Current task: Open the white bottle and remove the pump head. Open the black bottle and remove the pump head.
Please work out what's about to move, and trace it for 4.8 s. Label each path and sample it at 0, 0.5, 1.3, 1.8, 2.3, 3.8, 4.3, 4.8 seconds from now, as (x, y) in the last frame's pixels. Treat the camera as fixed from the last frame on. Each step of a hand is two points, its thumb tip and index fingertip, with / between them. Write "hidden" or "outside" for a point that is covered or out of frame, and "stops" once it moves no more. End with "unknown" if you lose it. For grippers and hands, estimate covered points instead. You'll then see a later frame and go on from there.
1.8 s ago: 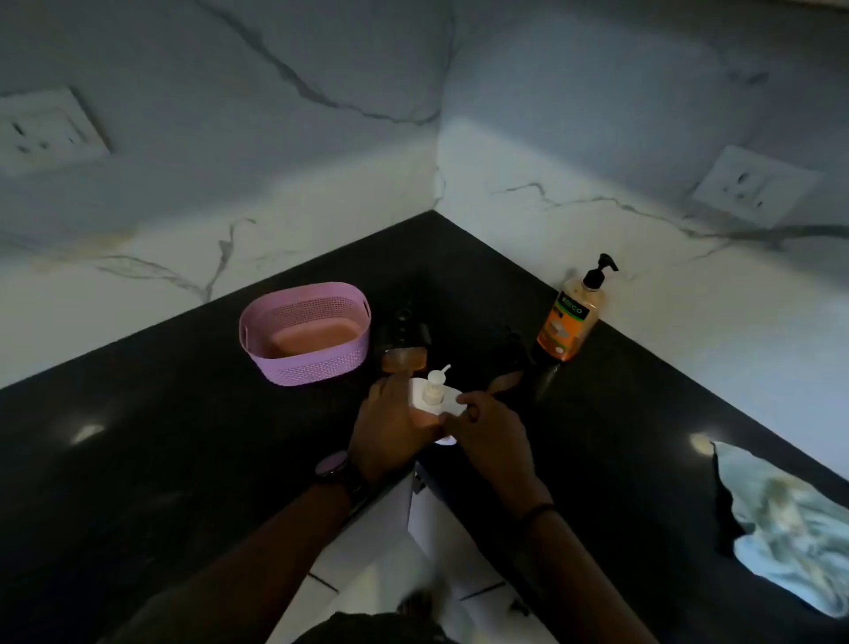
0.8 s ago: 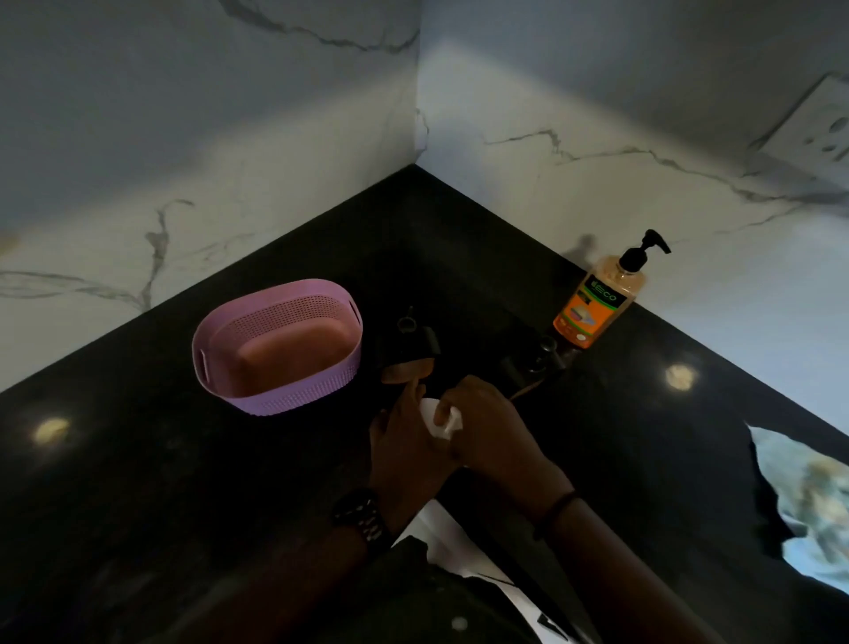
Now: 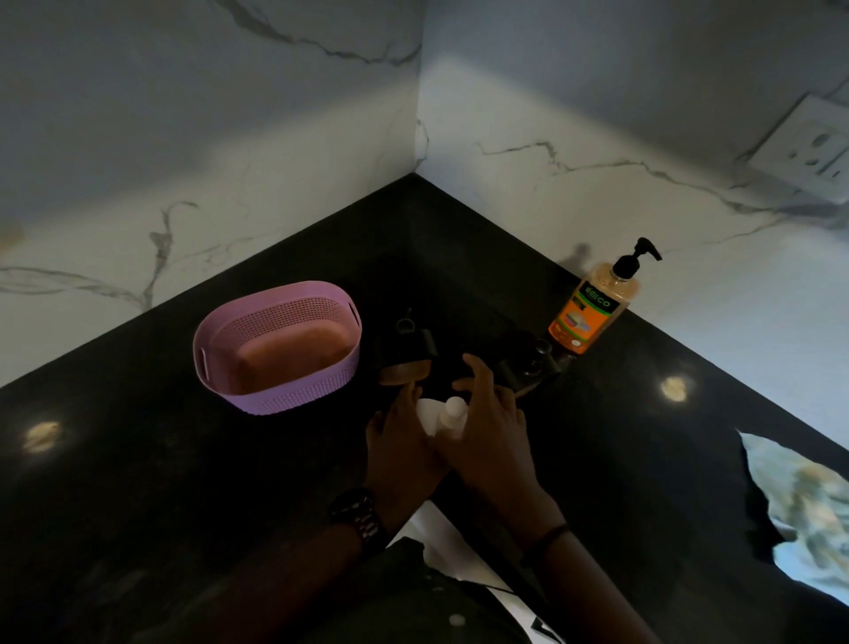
white square dispenser bottle: (435, 425) (452, 433) (446, 439) stops
white pump head: (454, 416) (516, 403) (547, 451) stops
small black pump head: (541, 349) (541, 349) (541, 349) (528, 357) (532, 355) (537, 434) hidden hidden
left hand: (464, 441)/(413, 381) (483, 447)/(416, 380) (539, 392)/(507, 357) (540, 390)/(512, 382) (532, 389)/(513, 380) (424, 356)/(380, 304) (394, 356)/(396, 327) (398, 357)/(396, 336)
right hand: (429, 426)/(465, 355) (514, 410)/(545, 357) (549, 396)/(566, 378) (525, 365)/(524, 352) (524, 366)/(534, 320) (529, 394)/(536, 368) (387, 342)/(403, 336) (389, 343)/(391, 307)

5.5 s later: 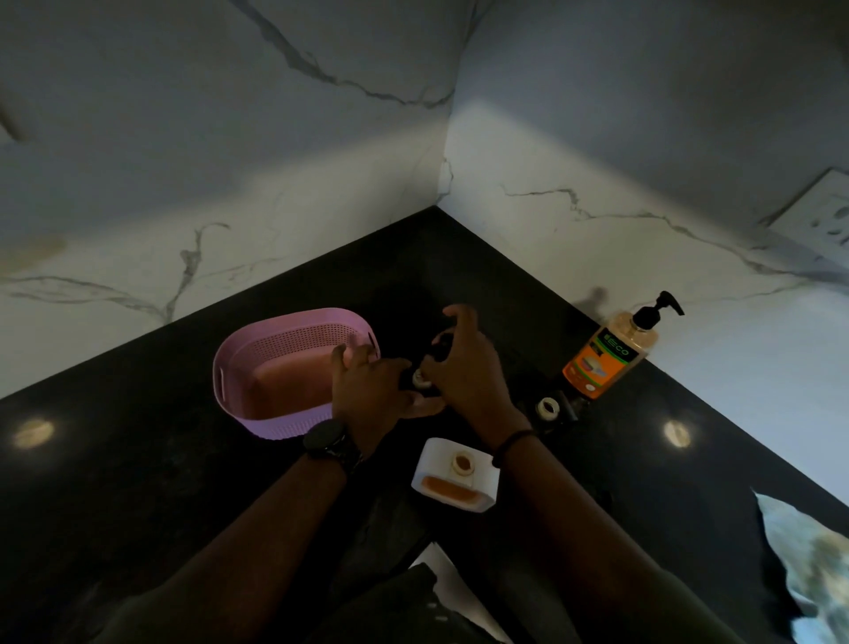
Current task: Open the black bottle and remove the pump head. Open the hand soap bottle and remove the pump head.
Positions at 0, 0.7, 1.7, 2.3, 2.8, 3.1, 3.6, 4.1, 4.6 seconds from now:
small black pump head: (439, 348) (586, 423) (563, 473) stops
orange hand soap bottle: (608, 356) (608, 356) (614, 355) (611, 359) (574, 328) (502, 324) (522, 337) (664, 408) (734, 466)
black pump head with long tube: (650, 313) (650, 313) (651, 311) (648, 324) (611, 281) (516, 281) (547, 298) (740, 365) (793, 360)
left hand: (431, 394)/(413, 373) (456, 391)/(437, 346) (677, 324)/(657, 303) (673, 345)/(647, 305) (615, 307)/(612, 264) (507, 318)/(526, 250) (547, 331)/(542, 263) (723, 389)/(723, 318) (823, 392)/(779, 310)
right hand: (428, 358)/(453, 309) (626, 444)/(631, 423) (631, 342)/(660, 318) (619, 352)/(657, 325) (567, 326)/(646, 285) (486, 329)/(564, 270) (519, 350)/(599, 301) (682, 409)/(796, 379) (766, 455)/outside

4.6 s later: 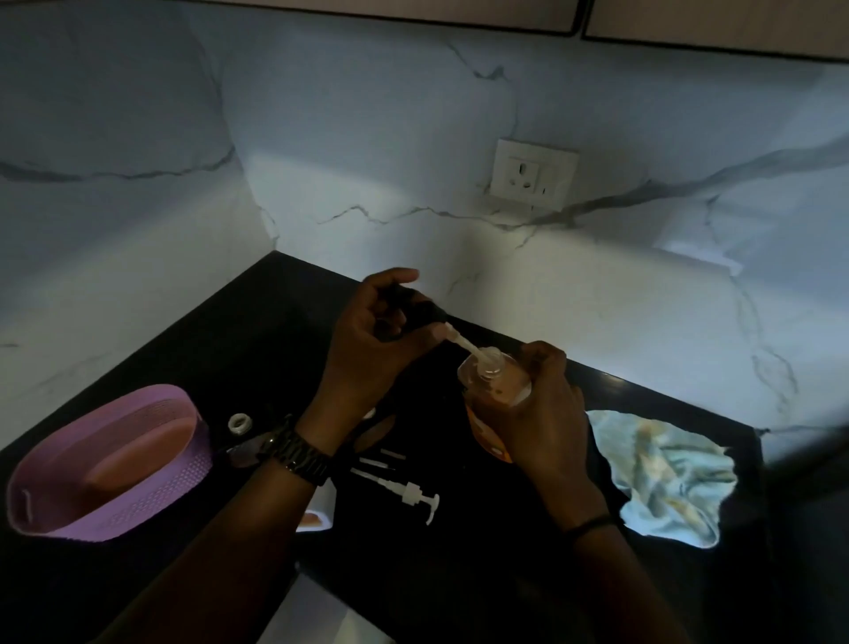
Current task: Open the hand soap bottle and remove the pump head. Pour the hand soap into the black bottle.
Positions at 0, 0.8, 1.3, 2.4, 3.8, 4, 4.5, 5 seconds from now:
black square dispenser bottle: (371, 426) (371, 426) (371, 426) (371, 426) (371, 426) (369, 422) (271, 387) (29, 407)
orange hand soap bottle: (497, 404) (510, 357) (498, 356) (493, 359) (491, 370) (476, 380) (365, 316) (57, 232)
black pump head with long tube: (424, 313) (353, 302) (355, 346) (411, 349) (431, 408) stops
left hand: (444, 331)/(415, 275) (358, 310)/(353, 297) (355, 346)/(356, 343) (423, 349)/(419, 358) (399, 388)/(385, 367) (383, 433)/(370, 413) (271, 398)/(248, 368) outside
right hand: (468, 391)/(524, 351) (493, 346)/(528, 322) (484, 350)/(521, 327) (483, 351)/(516, 336) (480, 384)/(500, 355) (454, 384)/(469, 352) (349, 343)/(354, 281) (79, 286)/outside

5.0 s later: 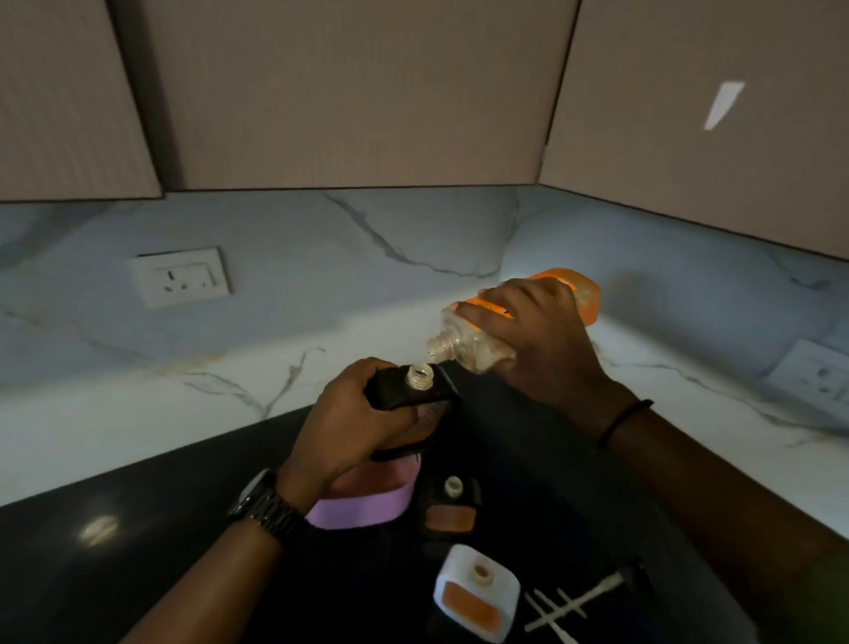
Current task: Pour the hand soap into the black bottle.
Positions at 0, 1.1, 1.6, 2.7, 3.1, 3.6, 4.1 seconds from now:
black square dispenser bottle: (411, 410) (418, 378) (428, 385) (435, 396) (434, 393) (434, 397) (420, 395)
orange hand soap bottle: (520, 319) (526, 255) (536, 255) (531, 263) (529, 263) (529, 261) (542, 379)
left hand: (419, 411)/(404, 374) (417, 376)/(411, 345) (427, 383)/(417, 349) (436, 392)/(426, 357) (437, 390)/(426, 356) (440, 394)/(427, 358) (434, 406)/(417, 381)
right hand: (485, 348)/(462, 300) (500, 296)/(454, 254) (511, 308)/(463, 257) (508, 318)/(460, 273) (507, 316)/(460, 273) (510, 313)/(461, 272) (498, 408)/(472, 335)

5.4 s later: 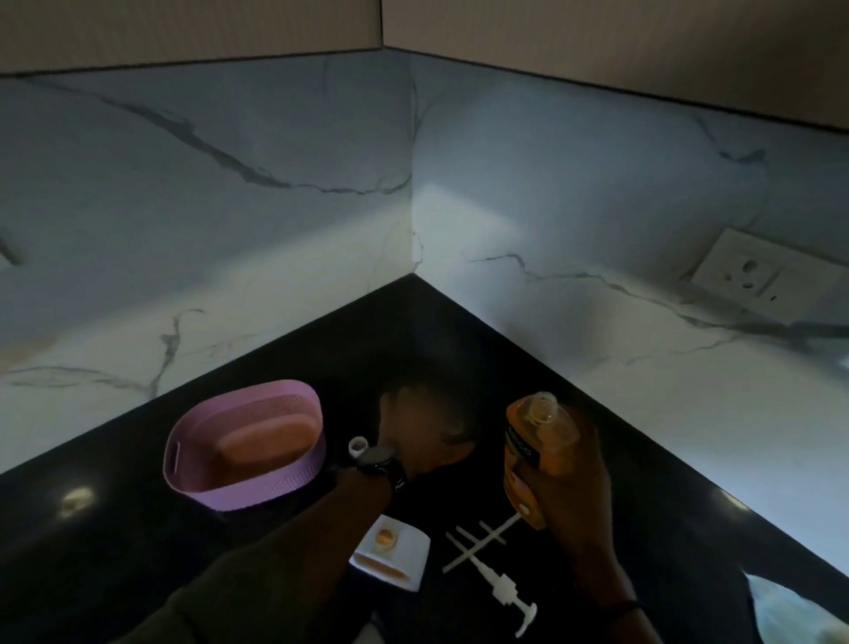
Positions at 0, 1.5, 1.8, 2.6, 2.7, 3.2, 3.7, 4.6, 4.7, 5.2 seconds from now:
black square dispenser bottle: (452, 436) (440, 447) stops
black square dispenser bottle: (358, 459) (171, 332) (119, 324) (180, 333) (193, 334) (188, 336) (220, 332) (215, 345) (242, 345) (337, 372)
orange hand soap bottle: (539, 459) (247, 145) (214, 116) (228, 96) (232, 99) (244, 99) (251, 99) (316, 177) (352, 251) (414, 384)
left hand: (474, 446)/(435, 415) (149, 321)/(136, 286) (66, 318)/(106, 278) (150, 326)/(157, 287) (169, 327)/(161, 286) (157, 329)/(171, 289) (199, 323)/(185, 284) (201, 343)/(210, 306) (243, 348)/(224, 324) (336, 371)/(329, 347)
right hand: (506, 462)/(543, 419) (254, 220)/(138, 156) (228, 204)/(103, 144) (254, 197)/(121, 148) (257, 200)/(126, 152) (272, 202)/(139, 149) (275, 200)/(143, 152) (324, 272)/(218, 201) (332, 313)/(252, 237) (376, 412)/(407, 340)

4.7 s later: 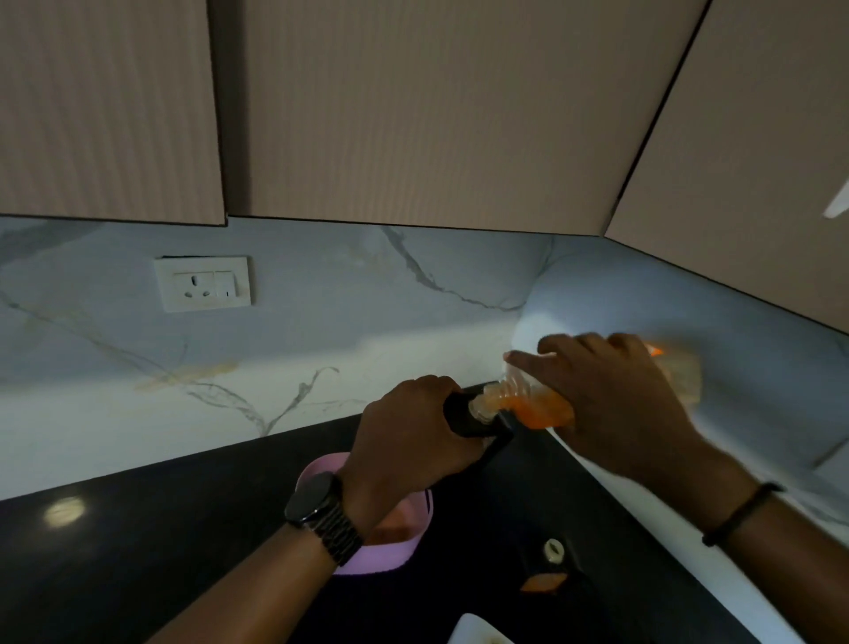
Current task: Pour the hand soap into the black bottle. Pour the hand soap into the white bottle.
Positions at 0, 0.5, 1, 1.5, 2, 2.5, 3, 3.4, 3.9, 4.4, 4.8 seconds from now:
white square dispenser bottle: (479, 632) (479, 632) (479, 632) (479, 632) (487, 527) (453, 430) (458, 415) (468, 412) (475, 414) (487, 420) (492, 424)
black square dispenser bottle: (474, 428) (507, 468) (495, 534) (489, 558) (476, 560) stops
orange hand soap bottle: (597, 382) (580, 499) (623, 581) (628, 626) (596, 482) (584, 321) (585, 283) (594, 267) (598, 260) (612, 262) (624, 269)
left hand: (496, 434)/(468, 407) (522, 468)/(506, 444) (525, 542)/(489, 507) (517, 622)/(497, 550) (491, 538)/(483, 496) (461, 423)/(438, 387) (462, 407)/(439, 370) (470, 403)/(448, 365) (476, 406)/(454, 368) (488, 409)/(463, 371) (495, 415)/(472, 377)
right hand: (553, 422)/(520, 351) (541, 515)/(574, 456) (597, 590)/(607, 538) (600, 632)/(617, 563) (569, 492)/(586, 436) (550, 363)/(512, 311) (559, 343)/(503, 294) (572, 322)/(507, 288) (577, 321)/(509, 285) (587, 324)/(523, 288) (597, 334)/(535, 292)

